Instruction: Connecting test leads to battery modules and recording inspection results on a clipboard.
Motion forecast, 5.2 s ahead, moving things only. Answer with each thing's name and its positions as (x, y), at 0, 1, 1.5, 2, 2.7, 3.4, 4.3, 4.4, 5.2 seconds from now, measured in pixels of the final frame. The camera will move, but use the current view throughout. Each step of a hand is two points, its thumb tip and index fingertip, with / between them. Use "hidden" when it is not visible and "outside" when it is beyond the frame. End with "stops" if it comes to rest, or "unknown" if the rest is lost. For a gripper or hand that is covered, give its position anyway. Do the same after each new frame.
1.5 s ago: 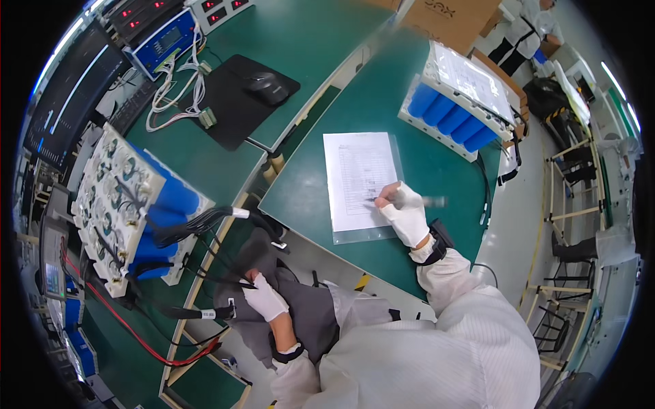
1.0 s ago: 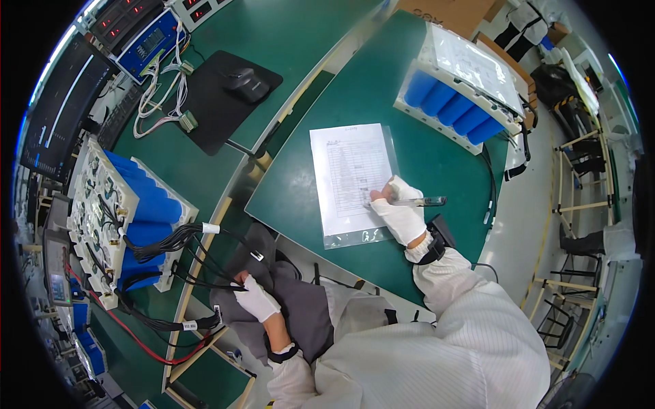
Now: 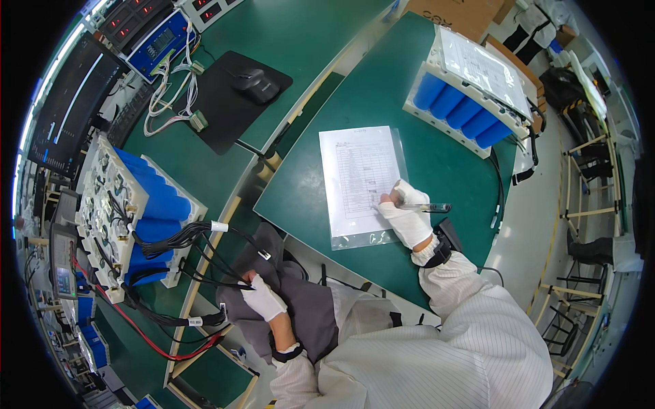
pen: (417, 208) (379, 138) (370, 132) (211, 106) hidden hidden (213, 123) stops
inspection sheet in plastic sleeve: (362, 184) (357, 195) (319, 251) (114, 205) (115, 208) (128, 213) (487, 203) (480, 198) (428, 152)
blue-cell battery module with black leads: (136, 218) (136, 218) (136, 218) (136, 218) (97, 246) (117, 228) (480, 210) (473, 206) (407, 180)
left hand: (255, 275)/(256, 275) (329, 293)/(299, 288) (296, 343)/(287, 337) (128, 243)/(106, 240) (60, 213)/(65, 199) (97, 172)/(110, 189) (425, 177)/(422, 171) (420, 174)/(417, 167) (198, 230)/(210, 226)
right hand: (381, 198)/(395, 203) (376, 157)/(373, 136) (362, 143)/(355, 132) (229, 116)/(209, 104) (198, 231)/(195, 230) (168, 218)/(183, 210) (520, 219)/(503, 243) (514, 215)/(498, 237) (384, 43)/(382, 67)

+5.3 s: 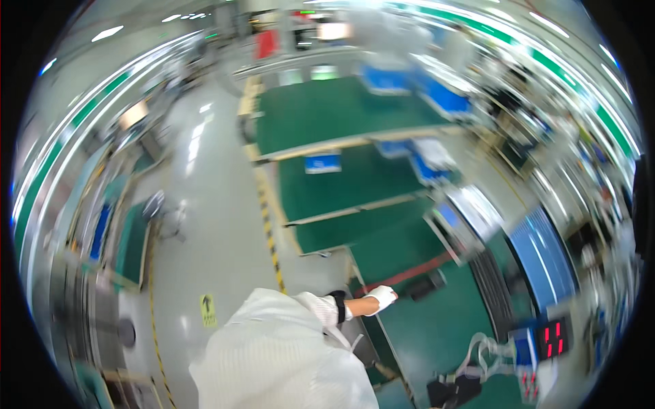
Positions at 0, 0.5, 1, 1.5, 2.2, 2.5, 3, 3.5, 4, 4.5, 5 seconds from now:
blue-cell battery module with paper sheet: (322, 161) hidden hidden hidden hidden hidden (300, 222) (347, 246) (424, 337) (436, 320) (442, 325)
left hand: (394, 298)/(394, 301) (327, 199)/(331, 203) (318, 197)/(321, 200) (315, 200)/(317, 203) (290, 229)/(292, 231) (291, 227)/(293, 230) (283, 206)/(282, 214) (316, 212)/(322, 195) (436, 306)/(428, 306) (444, 296)/(435, 298) (458, 308)/(464, 300)
right hand: outside (385, 151)/(386, 151) (334, 136)/(334, 135) (331, 138)/(332, 136) (350, 183)/(350, 181) (330, 204)/(332, 204) (331, 208)/(334, 216) (393, 277)/(392, 292) (437, 376)/(427, 384) (454, 352)/(445, 358) (449, 392)/(452, 389)

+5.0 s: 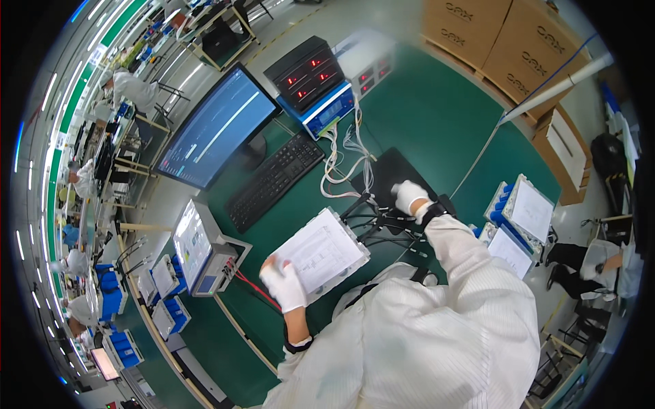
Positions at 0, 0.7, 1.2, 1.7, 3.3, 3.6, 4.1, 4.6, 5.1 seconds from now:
inspection sheet in plastic sleeve: (509, 254) (509, 254) (509, 254) (509, 254) (509, 254) (509, 254) (514, 268) stops
white test lead bundle with connector: (332, 174) (336, 164) (331, 171) (335, 151) (339, 155) (337, 162) (338, 167) stops
grey test lead bundle with connector: (356, 145) (356, 145) (358, 140) (359, 133) (356, 140) (372, 159) (372, 159) (372, 159) (370, 167)
left hand: (290, 263)/(279, 257) (334, 186)/(334, 184) (337, 203)/(338, 198) (342, 171)/(345, 178) (355, 174)/(353, 169) (345, 186)/(333, 177) (380, 210)/(377, 208) (357, 226)/(360, 228) (358, 223)/(360, 226)
right hand: (399, 200)/(394, 195) (412, 195)/(410, 190) (367, 159)/(366, 152) (362, 161)/(356, 152) (360, 159)/(347, 157) (392, 179)/(387, 170) (474, 273)/(493, 246) (452, 232)/(452, 222) (381, 201)/(381, 196)

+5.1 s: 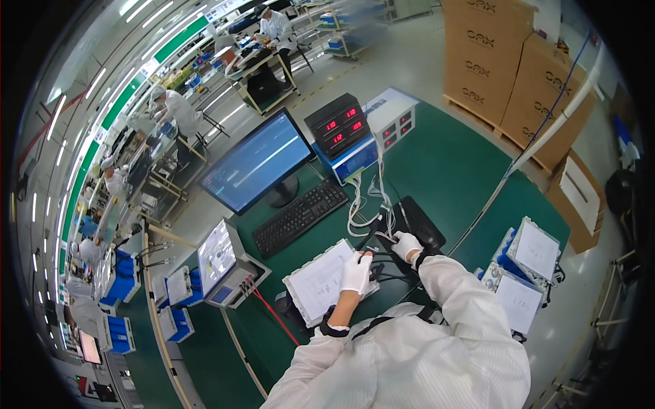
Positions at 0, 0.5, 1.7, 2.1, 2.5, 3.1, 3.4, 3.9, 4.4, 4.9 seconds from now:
black handheld barcode scanner: (288, 307) (288, 307) (288, 307) (288, 307) (288, 307) (288, 307) (288, 307) (288, 307) (285, 317) (285, 330)
left hand: (370, 253)/(372, 258) (381, 263)/(380, 262) (380, 260)/(380, 264) (383, 259)/(380, 263) (380, 256)/(378, 260) (382, 254)/(381, 257) (377, 262)/(367, 253) (304, 322)/(287, 319) (299, 326)/(283, 323) (298, 338)/(296, 334)
right hand: (395, 242)/(395, 239) (399, 239)/(386, 241) (386, 241)/(378, 241) (387, 240)/(380, 239) (386, 242)/(378, 241) (385, 243)/(379, 241) (395, 244)/(397, 232) (404, 265)/(403, 265) (424, 241)/(428, 223) (424, 242)/(425, 228)

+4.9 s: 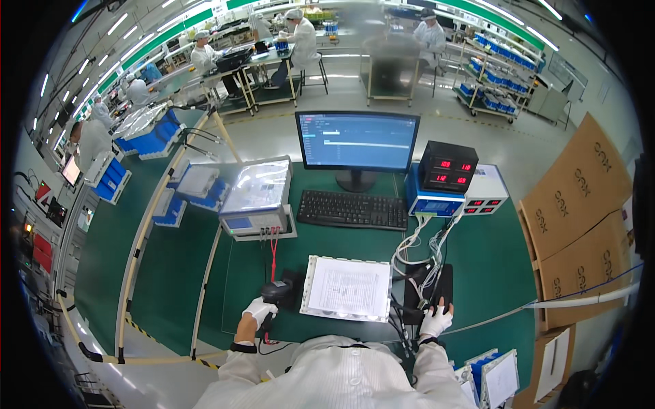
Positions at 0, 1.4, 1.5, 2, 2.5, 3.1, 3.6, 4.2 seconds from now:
black handheld barcode scanner: (274, 298) (284, 287) stops
left hand: (275, 309)/(276, 304) (316, 292)/(309, 282) stops

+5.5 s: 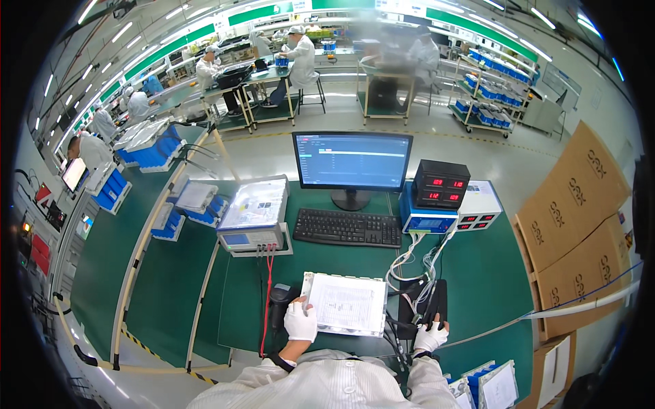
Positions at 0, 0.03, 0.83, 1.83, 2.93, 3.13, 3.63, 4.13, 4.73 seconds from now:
left hand: (310, 307)/(304, 299) (310, 307)/(304, 300) (311, 307)/(305, 300) (314, 305)/(308, 298) (315, 304)/(309, 298) (312, 306)/(308, 300) (286, 309)/(268, 292) (281, 312)/(270, 302) (276, 319)/(276, 316)

